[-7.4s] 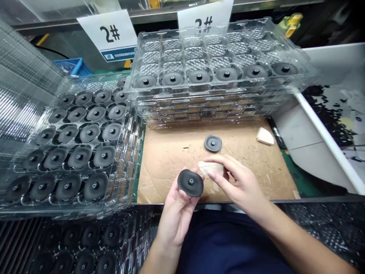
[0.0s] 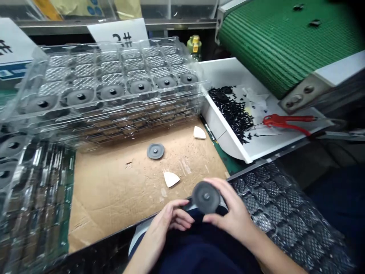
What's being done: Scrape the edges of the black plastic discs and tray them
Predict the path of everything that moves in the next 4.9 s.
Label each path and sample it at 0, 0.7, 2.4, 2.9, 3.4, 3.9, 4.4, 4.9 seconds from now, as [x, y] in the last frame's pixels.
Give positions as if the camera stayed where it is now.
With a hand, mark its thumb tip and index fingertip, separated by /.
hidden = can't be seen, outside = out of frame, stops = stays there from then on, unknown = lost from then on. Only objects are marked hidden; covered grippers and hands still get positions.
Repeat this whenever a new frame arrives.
white wedge sponge: [171, 179] [171, 179] [171, 179] [171, 179] [166, 185] [153, 191] outside [130, 216]
black plastic disc: hidden outside [223, 108] [124, 236] outside outside outside [103, 261]
left hand: [171, 202]/[187, 205] [190, 207]/[196, 206] [144, 192]/[145, 185] [154, 229]/[139, 201] outside/[101, 222] [93, 261]/[115, 211] outside/[117, 214] outside/[135, 211]
right hand: [203, 216]/[207, 181] [239, 165]/[251, 155] [214, 116]/[222, 96] [158, 222]/[154, 188] [163, 190]/[160, 182] [145, 199]/[139, 194] [104, 273]/outside [137, 234]/[121, 232]

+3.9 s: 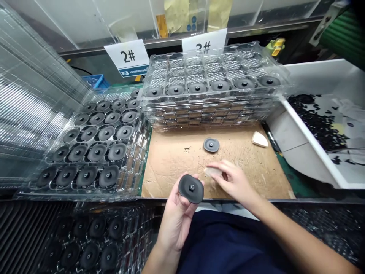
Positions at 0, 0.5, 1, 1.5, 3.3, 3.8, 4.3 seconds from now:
white wedge sponge: [213, 173] [206, 214] [219, 177] [212, 177] [234, 197] [223, 192] [208, 216]
black plastic disc: [191, 188] [208, 188] [224, 191] [232, 194] [227, 204] hidden hidden
left hand: [187, 197]/[187, 175] [197, 208]/[196, 175] [207, 208]/[211, 179] [216, 206]/[219, 181] [208, 217]/[216, 187] unknown
right hand: [210, 176]/[203, 170] [206, 204]/[189, 202] [235, 189]/[216, 184] [229, 180]/[209, 179] [238, 190]/[227, 183] [231, 200]/[211, 203] [235, 213]/[208, 210]

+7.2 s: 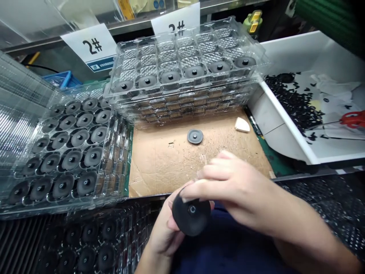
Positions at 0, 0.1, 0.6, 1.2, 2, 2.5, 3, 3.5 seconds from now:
white wedge sponge: [186, 198] [168, 216] [180, 175] [202, 168] [216, 171] [222, 173] [173, 184] [226, 169]
black plastic disc: hidden hidden [178, 202] [180, 189] [182, 192] [183, 194] [181, 193] [178, 192]
right hand: [192, 201]/[174, 210] [187, 217]/[170, 220] [193, 177]/[176, 180] [201, 170]/[191, 159] [185, 192]/[169, 202] [219, 172]/[211, 167] [201, 199]/[181, 190] [228, 163]/[219, 156]

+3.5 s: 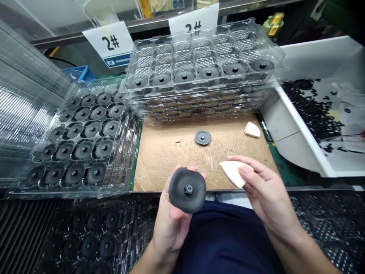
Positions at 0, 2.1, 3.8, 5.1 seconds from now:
white wedge sponge: [236, 172] [206, 162] [176, 178] [189, 165]
black plastic disc: [188, 190] [196, 184] [194, 197] [195, 204]
left hand: [179, 211]/[180, 168] [191, 196]/[194, 168] [181, 200]/[194, 175] [208, 223]/[179, 165]
right hand: [238, 166]/[229, 159] [211, 166]/[197, 168] [192, 173]/[174, 174] [206, 211]/[199, 200]

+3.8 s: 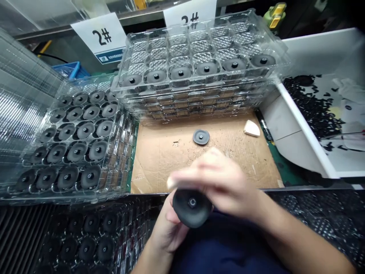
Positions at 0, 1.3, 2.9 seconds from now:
white wedge sponge: [175, 183] [187, 168] [187, 168]
black plastic disc: [192, 205] [195, 211] [63, 53]
left hand: [179, 209]/[193, 180] [208, 232]/[177, 169] [82, 77]/[80, 79]
right hand: [190, 182]/[171, 182] [205, 220]/[197, 208] unknown

